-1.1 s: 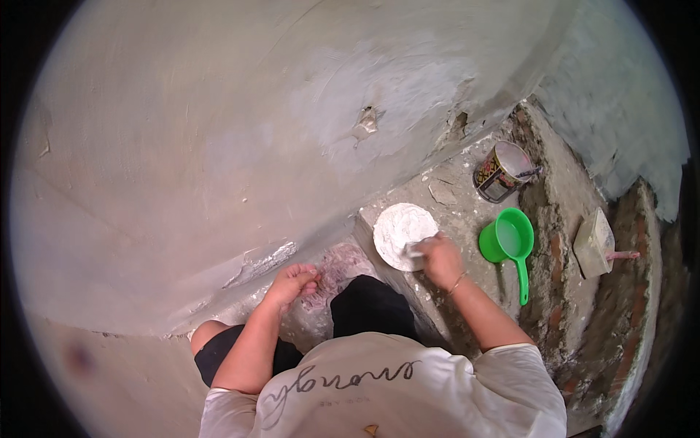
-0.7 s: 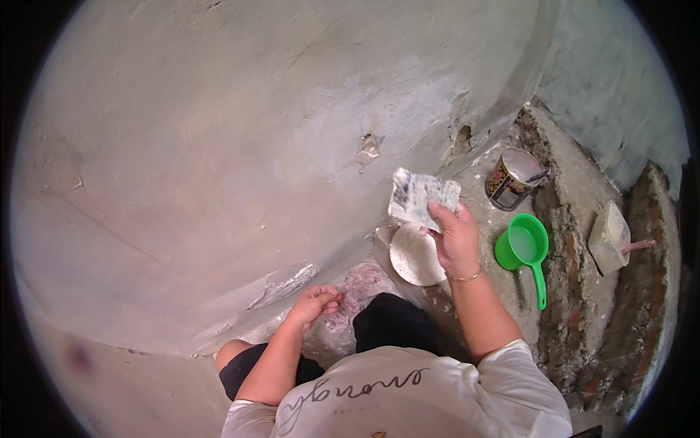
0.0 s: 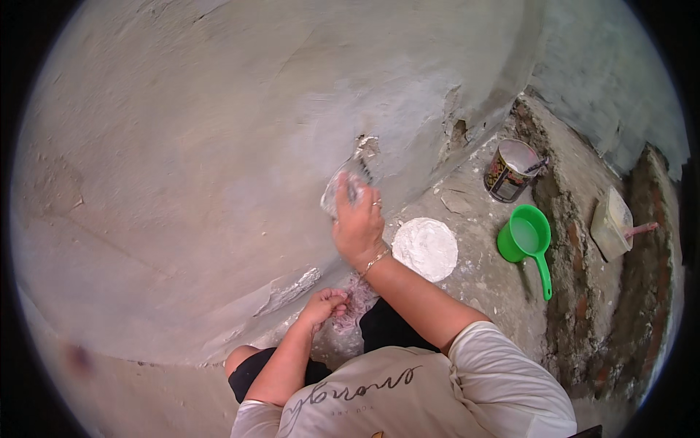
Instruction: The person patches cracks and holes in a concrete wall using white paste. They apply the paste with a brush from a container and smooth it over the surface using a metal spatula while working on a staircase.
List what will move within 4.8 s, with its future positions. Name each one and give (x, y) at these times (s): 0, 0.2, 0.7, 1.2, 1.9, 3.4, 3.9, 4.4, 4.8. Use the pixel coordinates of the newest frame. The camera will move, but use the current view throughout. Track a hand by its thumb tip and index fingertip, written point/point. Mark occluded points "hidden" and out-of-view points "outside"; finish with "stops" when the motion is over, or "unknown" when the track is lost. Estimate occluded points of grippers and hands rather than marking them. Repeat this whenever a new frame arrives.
flat metal spatula: (343, 189) (354, 196) (359, 195) (348, 194) (395, 172) (355, 205) (403, 200) (436, 236) (430, 220)
left hand: (344, 295)/(346, 295) (343, 293)/(346, 294) (340, 292)/(342, 292) (339, 291)/(341, 291) (333, 290)/(335, 289) (329, 286)/(331, 285) (324, 286)/(326, 284) (366, 289)/(369, 285) (398, 268)/(398, 268)
right hand: (346, 211)/(343, 175) (359, 223)/(355, 187) (367, 203)/(360, 172) (353, 211)/(349, 176) (390, 177)/(393, 169) (370, 224)/(360, 194) (411, 217)/(402, 197) (442, 243)/(443, 241) (436, 227)/(435, 225)

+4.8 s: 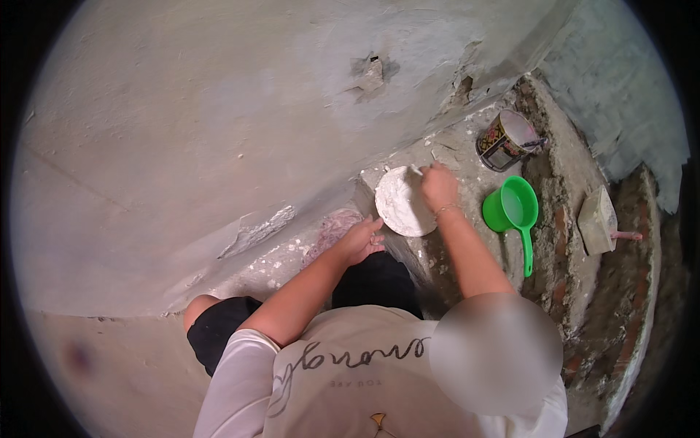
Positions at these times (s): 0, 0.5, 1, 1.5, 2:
flat metal spatula: (419, 172) (405, 178) (412, 190) (391, 198) (395, 212)
left hand: (379, 218)/(377, 218) (366, 195)/(391, 205) (357, 196)/(389, 208) (366, 190)/(390, 204) (365, 187)/(388, 205)
right hand: (424, 180)/(423, 178) (409, 193)/(405, 188) (424, 202)/(417, 197) (399, 207)/(397, 202) (408, 220)/(403, 214)

